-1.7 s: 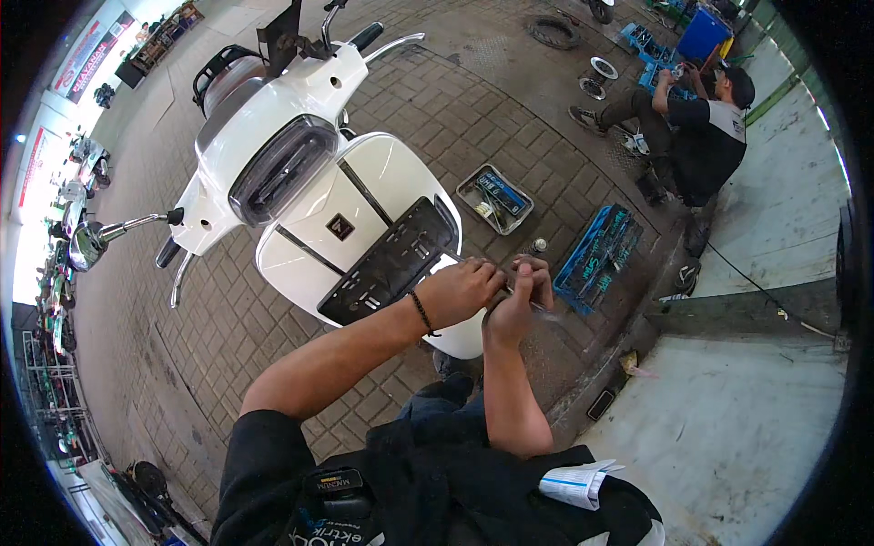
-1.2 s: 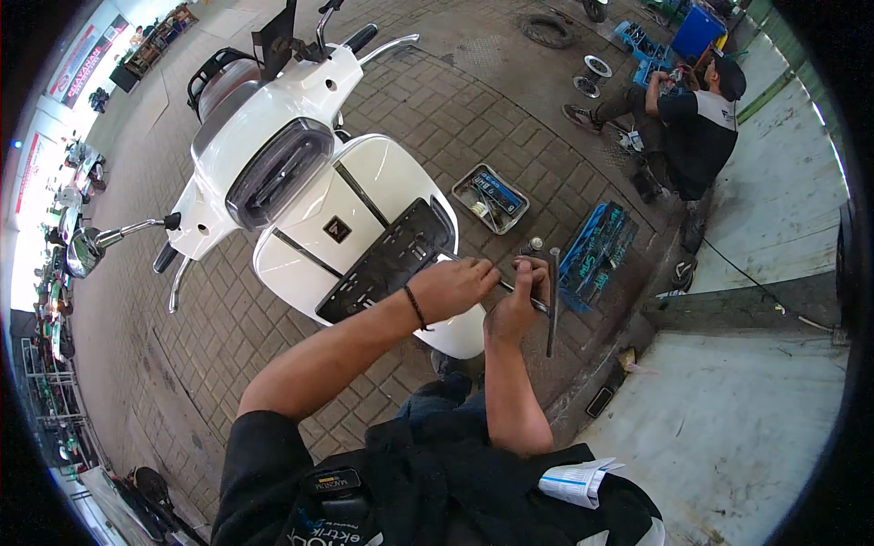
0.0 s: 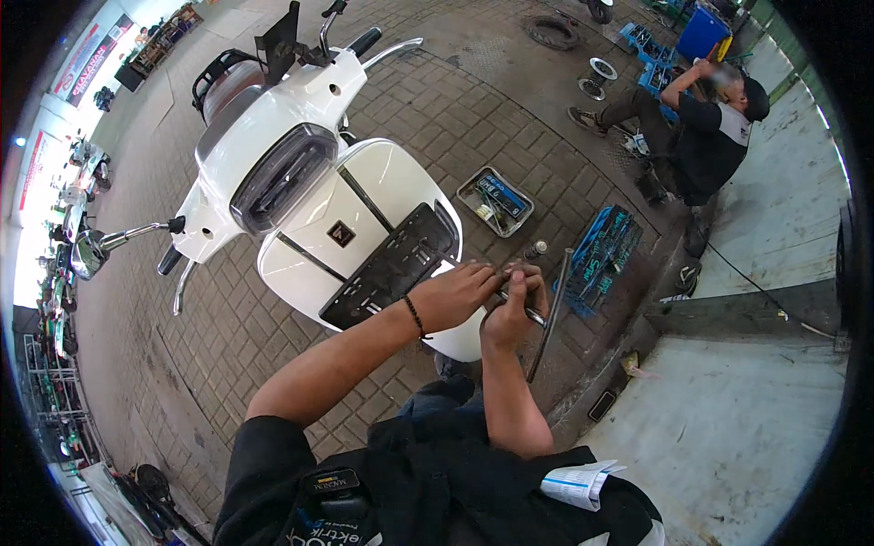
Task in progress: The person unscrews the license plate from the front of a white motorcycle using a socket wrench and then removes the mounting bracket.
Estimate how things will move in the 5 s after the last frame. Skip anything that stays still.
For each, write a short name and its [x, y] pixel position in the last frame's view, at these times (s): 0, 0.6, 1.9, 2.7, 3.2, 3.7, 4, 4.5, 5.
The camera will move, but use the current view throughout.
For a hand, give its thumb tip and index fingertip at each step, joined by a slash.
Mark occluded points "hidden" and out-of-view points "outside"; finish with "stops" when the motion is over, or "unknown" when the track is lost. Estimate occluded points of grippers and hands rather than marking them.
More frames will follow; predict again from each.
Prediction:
T-handle socket wrench: [505, 296] [494, 292] [497, 287] [534, 254] [511, 249] [513, 243] [501, 246] [500, 264] [537, 278]
left hand: [481, 297]/[496, 277] [438, 259]/[436, 243] [455, 233]/[447, 211] [483, 216]/[472, 202] [468, 230]/[458, 216] [465, 227]/[458, 217] [465, 224]/[458, 210] [445, 240]/[434, 220] [450, 256]/[448, 252]
right hand: [517, 273]/[511, 289] [493, 285]/[507, 288] [525, 324]/[525, 294] [535, 275]/[548, 265] [526, 266]/[542, 254] [521, 256]/[533, 240] [517, 261]/[520, 246] [517, 286]/[520, 268] [544, 294]/[545, 289]

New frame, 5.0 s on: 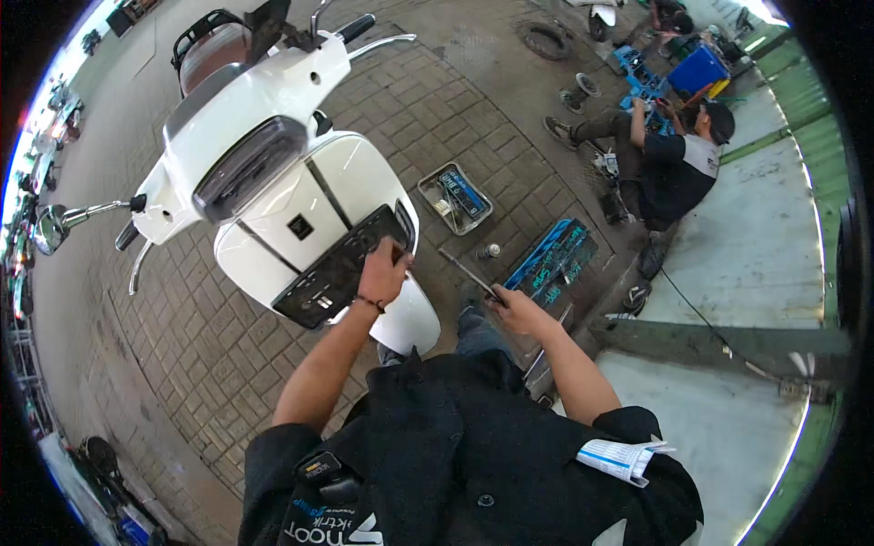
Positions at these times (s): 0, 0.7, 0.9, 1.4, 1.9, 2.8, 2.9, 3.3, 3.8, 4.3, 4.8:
T-handle socket wrench: [486, 287] [581, 242] [575, 238] [565, 231] [570, 239] [565, 328] [561, 325] [498, 317] [390, 376] [375, 375] [346, 382]
left hand: [403, 256]/[402, 253] [503, 267]/[503, 281] [504, 256]/[505, 268] [511, 229]/[512, 232] [503, 235]/[503, 237] [473, 228]/[456, 242] [485, 252]/[468, 260] [454, 303]/[466, 308] [335, 309]/[351, 310] [326, 307]/[332, 307] [316, 294]/[320, 290]
right hand: [491, 303]/[493, 298] [548, 259]/[549, 262] [558, 245]/[559, 248] [575, 228]/[568, 228] [577, 239]/[572, 243] [569, 329]/[570, 336] [562, 327]/[563, 332] [500, 320]/[496, 320] [424, 426]/[412, 382] [402, 405]/[395, 386] [375, 428]/[367, 407]

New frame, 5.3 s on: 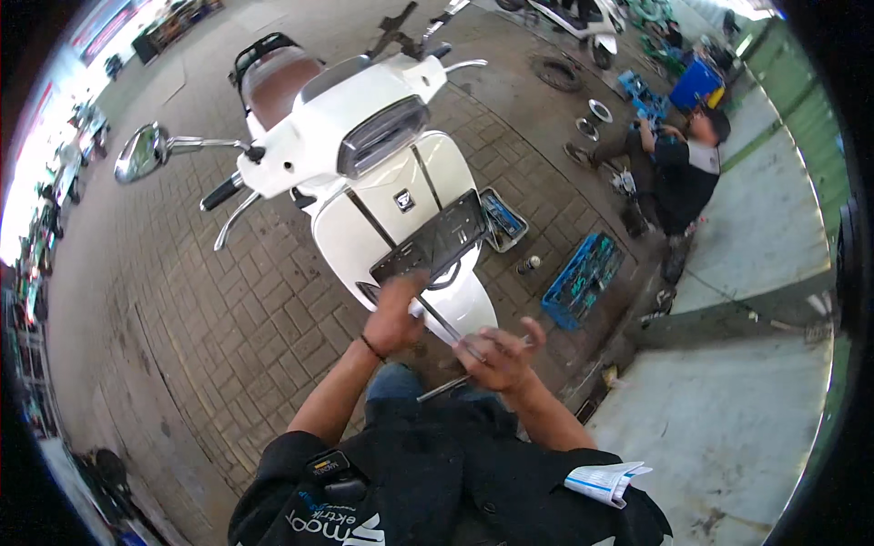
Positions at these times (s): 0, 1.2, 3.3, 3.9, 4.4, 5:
T-handle socket wrench: [451, 332] [469, 343] [466, 332] [458, 323] [469, 334] [466, 336]
left hand: [420, 305]/[419, 280] [456, 342]/[469, 326] [421, 300]/[422, 275] [403, 282]/[410, 276] [409, 276]/[410, 276] [405, 274]/[407, 273]
right hand: [465, 349]/[465, 343] [493, 330]/[494, 322] [500, 344]/[494, 343] [507, 374]/[497, 338] [503, 362]/[514, 355] [513, 353]/[508, 340]

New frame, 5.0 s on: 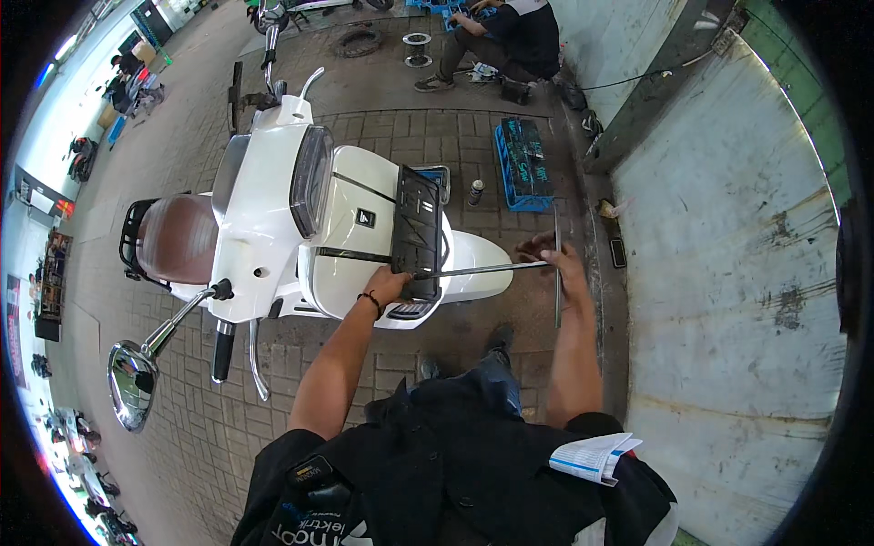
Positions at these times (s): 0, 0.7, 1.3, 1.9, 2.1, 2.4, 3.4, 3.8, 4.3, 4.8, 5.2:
T-handle socket wrench: [505, 268] [498, 267] [490, 271] [497, 264] [504, 269] [501, 270] [507, 272] [510, 276] [571, 302] [676, 218] [698, 157]
black license plate bracket: [417, 232] [416, 232] [411, 236] [410, 235] [412, 235] [410, 235] [417, 235] [426, 239] [493, 286] [560, 239] [563, 214]
left hand: [410, 277]/[409, 276] [406, 278]/[408, 276] [402, 277]/[403, 278] [402, 278]/[403, 278] [404, 277]/[406, 278] [403, 278]/[402, 277] [409, 276]/[406, 276] [419, 279]/[416, 278] [479, 326]/[483, 328] [560, 279]/[559, 276] [577, 246]/[573, 243]
right hand: [548, 245]/[535, 241] [576, 263]/[546, 248] [537, 270]/[531, 259] [537, 262]/[530, 251] [550, 276]/[544, 252] [552, 254]/[543, 240] [562, 259]/[539, 240] [554, 264]/[562, 240] [624, 299]/[617, 245] [706, 223]/[686, 184] [713, 158]/[696, 139]

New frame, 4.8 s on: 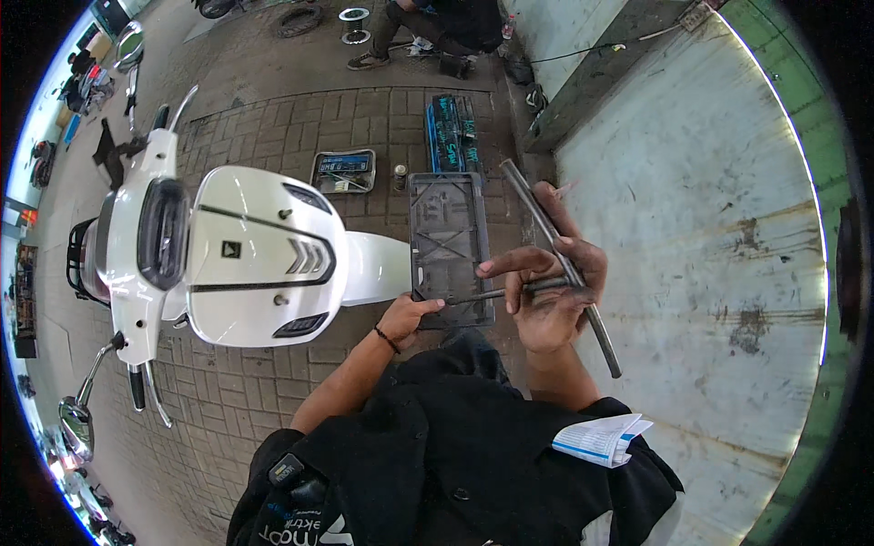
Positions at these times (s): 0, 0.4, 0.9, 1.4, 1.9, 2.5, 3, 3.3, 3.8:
T-handle socket wrench: [533, 287] [621, 154] [458, 191] [431, 170] [426, 143] [459, 138] [473, 153] [455, 162] [491, 201]
black license plate bracket: [449, 250] [457, 222] [405, 168] [383, 182] [392, 167] [360, 194] [346, 167] stops
left hand: [441, 302]/[446, 295] [471, 257]/[470, 252] [418, 205]/[423, 206] [408, 187]/[413, 191] [414, 167]/[419, 170] [371, 182]/[367, 192] [409, 197]/[406, 206] [432, 243]/[430, 250] [274, 229]/[297, 230]
right hand: [590, 297]/[566, 227] [640, 171]/[617, 137] [432, 196]/[424, 189] [424, 179]/[412, 175] [425, 161]/[421, 156] [458, 156]/[450, 148] [474, 162]/[483, 167] [452, 163]/[462, 174] [482, 208]/[498, 209]

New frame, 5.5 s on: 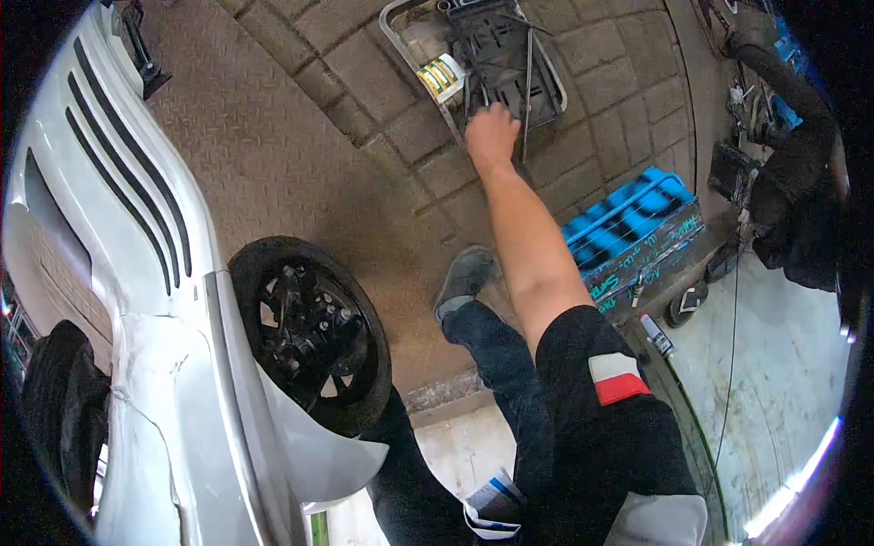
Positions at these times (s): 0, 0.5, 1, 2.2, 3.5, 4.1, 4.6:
silver open-end wrench: [485, 98] [473, 106] [586, 275] outside outside outside hidden
right hand: [475, 122]/[480, 119] [470, 123]/[477, 130] [576, 353]/[571, 341] outside outside outside outside

